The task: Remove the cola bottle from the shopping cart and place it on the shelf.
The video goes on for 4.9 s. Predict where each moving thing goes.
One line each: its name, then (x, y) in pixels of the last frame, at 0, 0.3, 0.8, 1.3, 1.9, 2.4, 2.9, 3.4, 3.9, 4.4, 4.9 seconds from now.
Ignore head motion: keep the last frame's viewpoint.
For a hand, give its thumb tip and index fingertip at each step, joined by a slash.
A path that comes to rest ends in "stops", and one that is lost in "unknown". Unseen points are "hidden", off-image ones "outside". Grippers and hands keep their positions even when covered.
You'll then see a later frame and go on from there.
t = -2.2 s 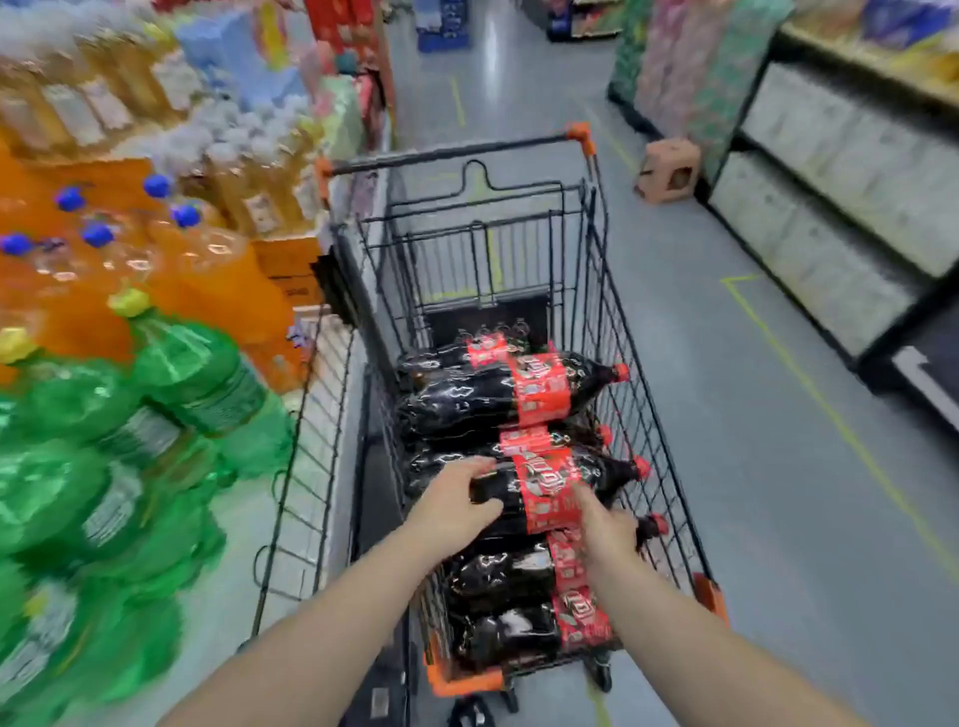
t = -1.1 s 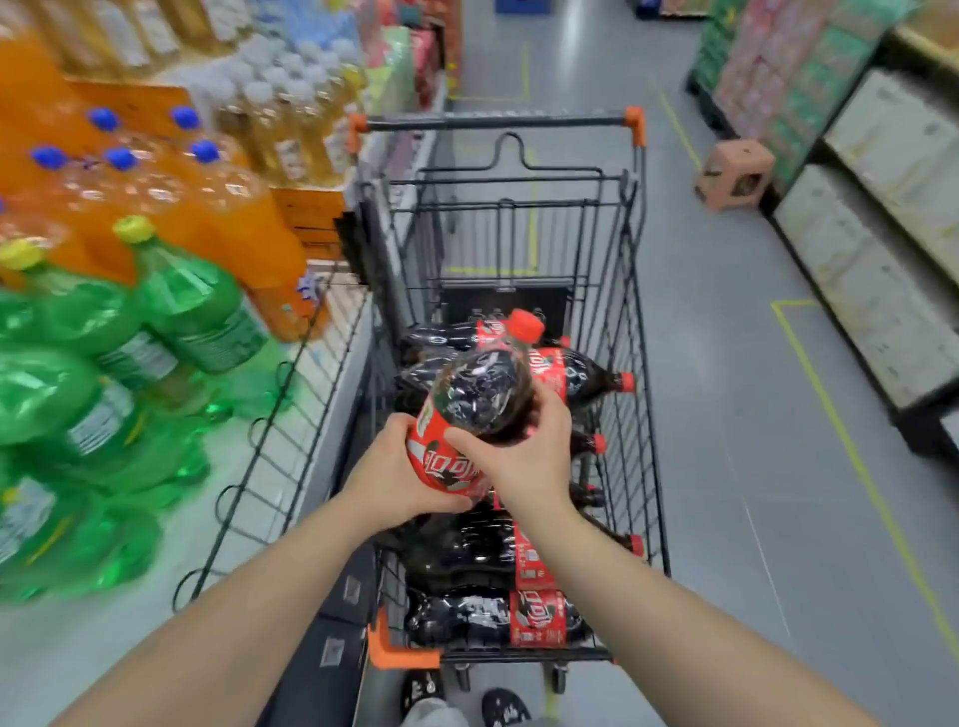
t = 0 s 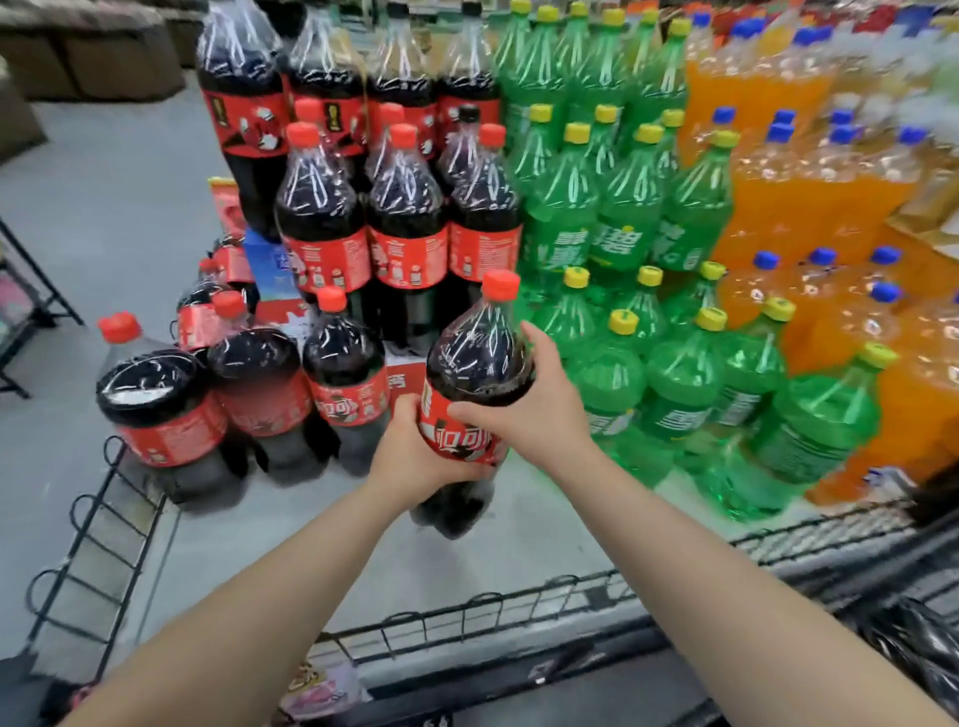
large cola bottle with red cap and label: (474, 402) (420, 383) (427, 391) (426, 370) stops
large cola bottle with red cap and label: outside outside outside outside outside outside outside outside outside (712, 472) (495, 398)
left hand: (491, 468)/(436, 406) (453, 440)/(411, 400) (456, 455)/(448, 474) (443, 458)/(435, 452) (524, 423)/(521, 407) (835, 622)/(856, 602) outside outside outside (709, 609)/(662, 454) (509, 489)/(452, 391)
right hand: (448, 409)/(517, 316) (402, 413)/(442, 334) (415, 428)/(459, 353) (415, 414)/(450, 366) (572, 428)/(583, 411) outside outside outside outside (665, 473)/(868, 450) (449, 410)/(549, 340)

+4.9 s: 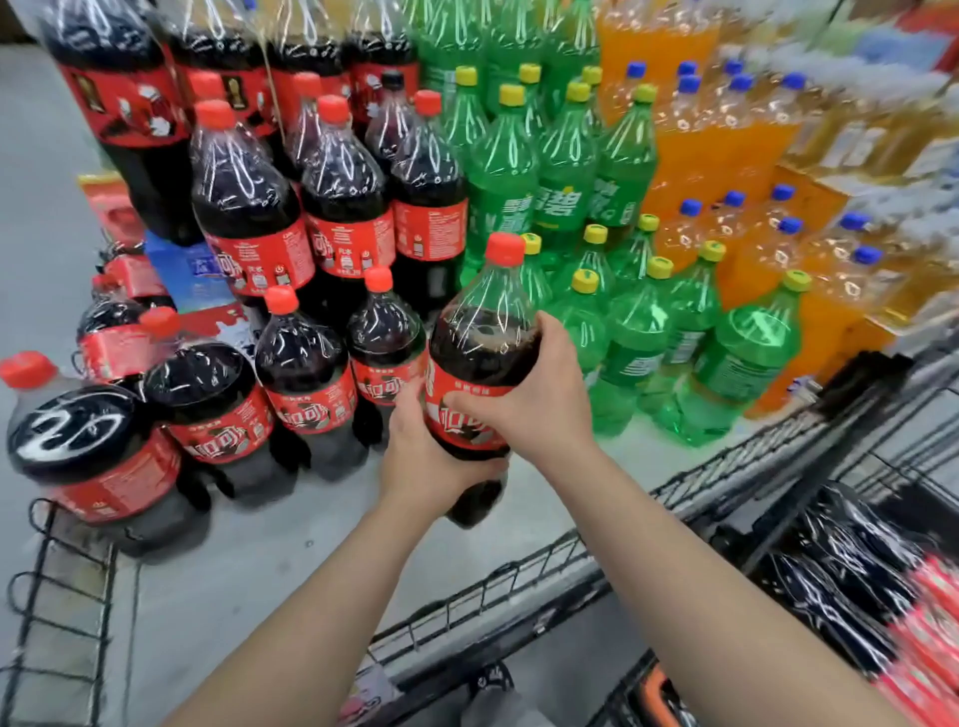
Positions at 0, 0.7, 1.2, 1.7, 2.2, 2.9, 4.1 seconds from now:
large cola bottle with red cap and label: (479, 378) (468, 360) (467, 362) (461, 330) (460, 340) stops
left hand: (514, 464)/(435, 378) (499, 423)/(433, 396) (472, 473)/(470, 437) (469, 431)/(456, 399) (500, 439)/(499, 419) (810, 686)/(829, 657) outside/(834, 722)
right hand: (445, 398)/(528, 311) (455, 399)/(494, 326) (454, 398)/(484, 384) (443, 367)/(478, 362) (561, 437)/(564, 445) outside outside

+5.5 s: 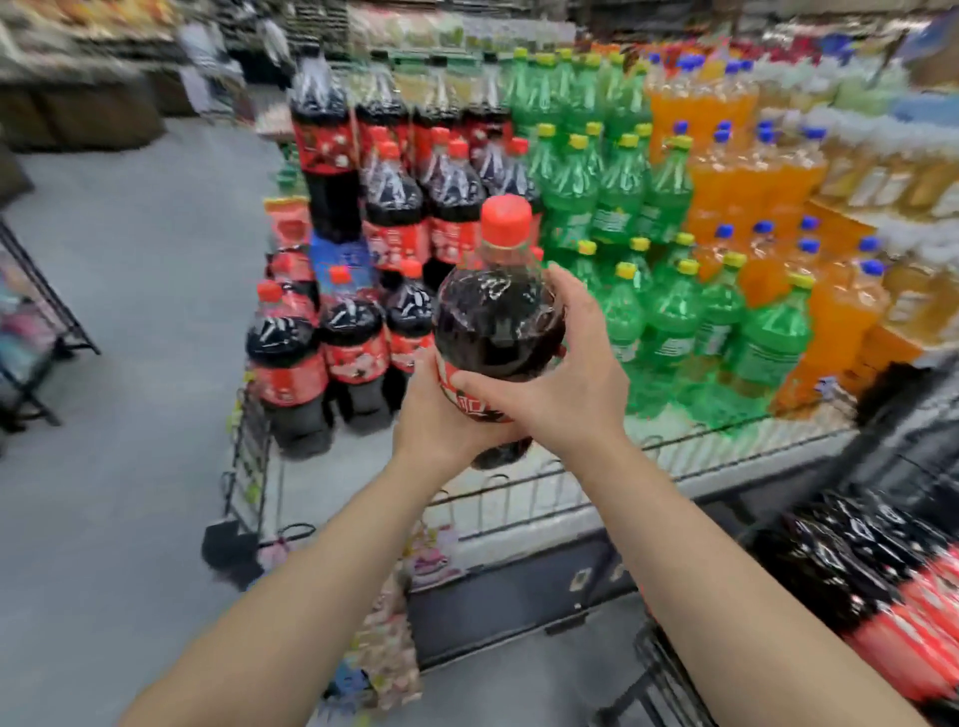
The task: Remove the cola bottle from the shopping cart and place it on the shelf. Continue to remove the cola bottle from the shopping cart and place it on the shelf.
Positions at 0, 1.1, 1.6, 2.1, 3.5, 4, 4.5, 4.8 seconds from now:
large cola bottle with red cap and label: (498, 342) (274, 404) (285, 406) stops
large cola bottle with red cap and label: hidden hidden hidden hidden (921, 613) (892, 624) outside outside
left hand: (536, 426)/(475, 342) (297, 436)/(247, 409) (287, 461)/(244, 420) (331, 438)/(325, 420) (898, 594)/(907, 566) (890, 624)/(901, 591) (954, 651)/(954, 585) outside/(943, 623)
right hand: (453, 378)/(541, 264) (241, 417)/(281, 354) (272, 415)/(301, 355) (383, 401)/(395, 387) outside/(958, 664) outside/(901, 716) outside outside

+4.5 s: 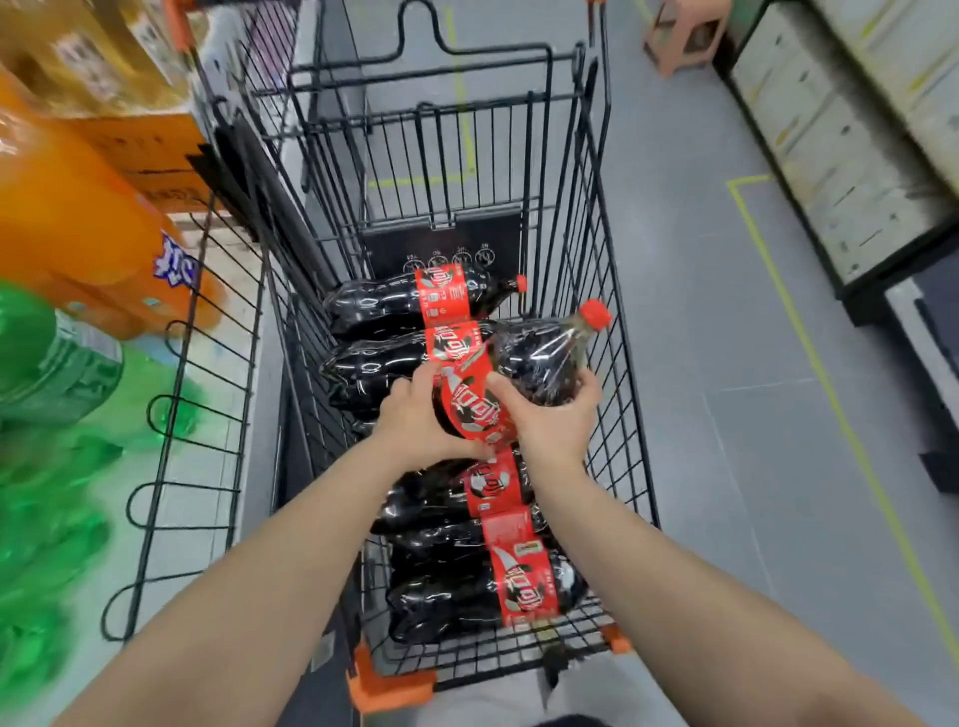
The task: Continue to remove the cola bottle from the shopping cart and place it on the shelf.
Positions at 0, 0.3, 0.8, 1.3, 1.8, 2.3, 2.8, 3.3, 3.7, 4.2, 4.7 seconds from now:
large cola bottle with red cap and label: (482, 390) (527, 457) outside hidden hidden outside outside outside stops
left hand: (495, 454)/(445, 368) (556, 531)/(474, 467) outside unknown
right hand: (487, 377)/(559, 364) (495, 514)/(561, 397) outside unknown

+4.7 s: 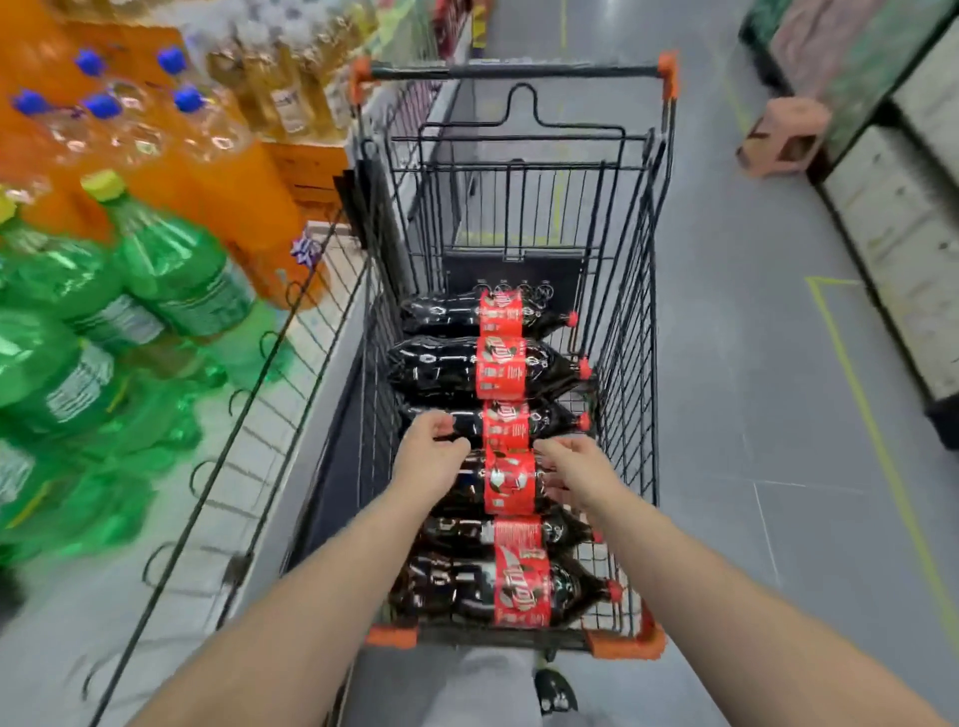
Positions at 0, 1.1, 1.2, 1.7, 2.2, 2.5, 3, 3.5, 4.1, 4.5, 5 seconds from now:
large cola bottle with red cap and label: (487, 367) (492, 354) (494, 346) (472, 413) outside outside outside outside outside outside outside
left hand: (465, 436)/(453, 416) (479, 394)/(469, 343) (487, 389)/(470, 330) (537, 485)/(444, 450) outside outside outside outside outside outside (224, 709)/(216, 721)
right hand: (534, 440)/(541, 450) (516, 330)/(544, 375) (504, 320)/(550, 346) (447, 458)/(491, 349) outside/(26, 686) unknown

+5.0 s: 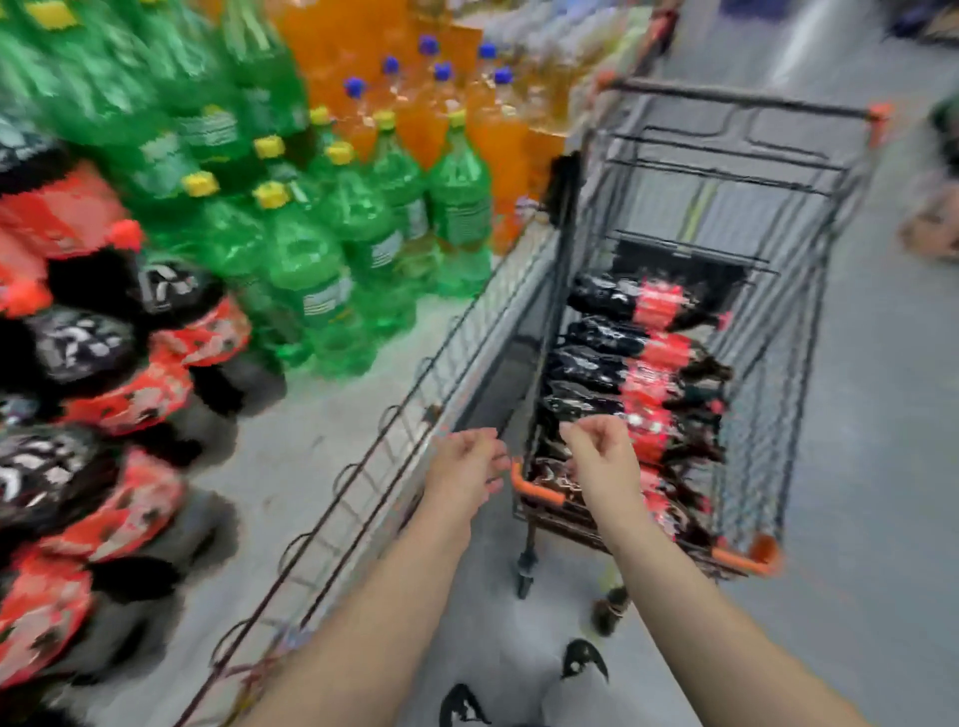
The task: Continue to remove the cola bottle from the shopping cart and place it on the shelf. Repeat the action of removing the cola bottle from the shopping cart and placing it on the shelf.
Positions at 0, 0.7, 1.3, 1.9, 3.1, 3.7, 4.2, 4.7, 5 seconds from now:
large cola bottle with red cap and label: (647, 303) (647, 303) (648, 300) (645, 297) (540, 289) (165, 374) (186, 404) (213, 397) (216, 401)
left hand: (493, 440)/(499, 436) (644, 326)/(638, 320) (640, 300)/(637, 267) (638, 309)/(640, 271) (611, 365)/(507, 338) (253, 427)/(133, 411) (240, 441)/(257, 469) (259, 471)/(261, 456) (266, 465)/(220, 449)
right hand: (564, 425)/(572, 431) (709, 336)/(705, 343) (675, 279)/(675, 304) (671, 262)/(696, 304) (534, 302)/(585, 197) (59, 407)/(113, 246) (122, 438)/(116, 336) (201, 423)/(187, 324) (223, 370)/(240, 377)

